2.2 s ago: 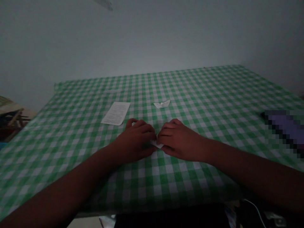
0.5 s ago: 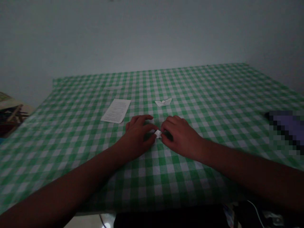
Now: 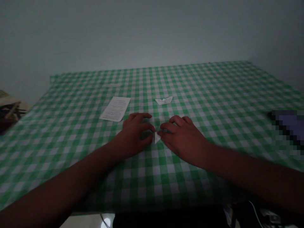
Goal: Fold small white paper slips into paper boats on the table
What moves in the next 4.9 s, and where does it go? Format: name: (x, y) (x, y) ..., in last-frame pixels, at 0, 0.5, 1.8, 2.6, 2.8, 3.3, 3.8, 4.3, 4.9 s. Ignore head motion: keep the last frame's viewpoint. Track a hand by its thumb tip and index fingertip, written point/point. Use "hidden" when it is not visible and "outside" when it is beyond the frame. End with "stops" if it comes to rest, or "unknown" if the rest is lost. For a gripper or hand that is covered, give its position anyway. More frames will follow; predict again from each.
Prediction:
left hand: (152, 136)/(155, 133) (151, 135)/(154, 133) (156, 138)/(156, 135) (155, 140)/(156, 135) (155, 141)/(156, 134) (155, 144)/(156, 135) stops
right hand: (164, 139)/(159, 135) (163, 143)/(159, 135) (163, 144)/(160, 135) (163, 145)/(157, 134) (164, 146)/(157, 135) (170, 144)/(158, 139) (173, 142)/(157, 141) (176, 134)/(161, 138) (181, 127)/(169, 130)

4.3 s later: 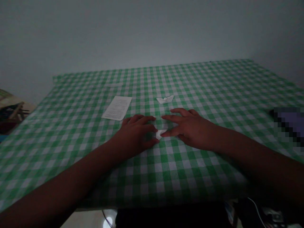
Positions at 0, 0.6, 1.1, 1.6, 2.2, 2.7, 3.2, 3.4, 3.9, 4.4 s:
right hand: (177, 133)/(162, 136) (182, 125)/(170, 128) (178, 131)/(164, 131) (178, 128)/(163, 130) (179, 128)/(165, 131) (173, 133)/(167, 130) (168, 132)/(166, 133) (168, 131)/(167, 133) (167, 134)/(169, 138) (166, 131)/(164, 133)

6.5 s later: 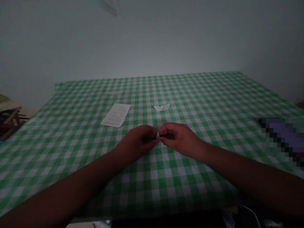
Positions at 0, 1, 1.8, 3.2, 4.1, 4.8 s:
left hand: (158, 141)/(158, 137) (153, 141)/(157, 135) (152, 144)/(159, 143) (156, 145)/(158, 144) (155, 143)/(156, 140) (152, 140)/(156, 138)
right hand: (160, 139)/(159, 138) (162, 139)/(158, 137) (164, 142)/(158, 145) (160, 146)/(159, 147) (158, 145)/(159, 147) (159, 146)/(157, 143)

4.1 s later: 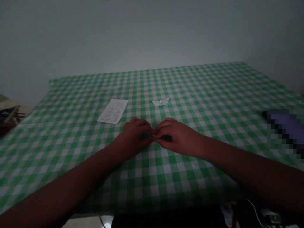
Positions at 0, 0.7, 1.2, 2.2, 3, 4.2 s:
left hand: (153, 139)/(154, 137) (150, 136)/(154, 135) (153, 132)/(152, 130) (149, 138)/(153, 136) (152, 132)/(153, 132) (153, 139)/(154, 132)
right hand: (156, 142)/(157, 143) (157, 142)/(155, 140) (156, 142)/(154, 139) (161, 143)/(159, 136) (157, 136)/(158, 135) (156, 140)/(157, 133)

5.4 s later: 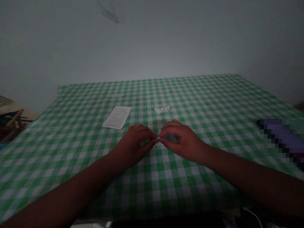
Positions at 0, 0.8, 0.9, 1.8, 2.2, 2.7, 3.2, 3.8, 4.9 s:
small folded white paper slip: (158, 141) (156, 135) (155, 134) (157, 133) (158, 136) (158, 138) (158, 137) (157, 138) (154, 136)
left hand: (157, 142)/(158, 142) (150, 131)/(151, 133) (149, 129)/(151, 131) (152, 140)/(152, 137) (153, 141)/(153, 137) (155, 143)/(156, 140) (154, 140)/(153, 135) (155, 141)/(154, 136) (152, 138)/(152, 141)
right hand: (160, 140)/(160, 141) (164, 135)/(163, 136) (164, 134)/(164, 135) (165, 136)/(168, 136) (161, 144)/(158, 136) (162, 143)/(158, 142) (160, 141)/(161, 135) (160, 140)/(162, 136) (164, 144)/(153, 142)

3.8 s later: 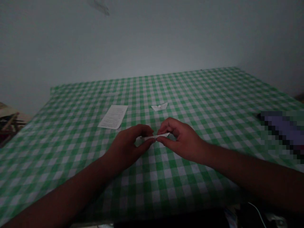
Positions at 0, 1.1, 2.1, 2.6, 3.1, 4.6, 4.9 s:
left hand: (153, 140)/(152, 135) (151, 137)/(151, 139) (150, 138)/(151, 138) (150, 137)/(151, 136) (145, 138)/(150, 136) (151, 137)/(149, 136) (146, 139)/(149, 136)
right hand: (158, 139)/(160, 134) (163, 142)/(151, 141) (174, 136)/(163, 130) (170, 142)/(156, 135) (166, 146)/(152, 138) (167, 139)/(156, 134) (171, 132)/(162, 128)

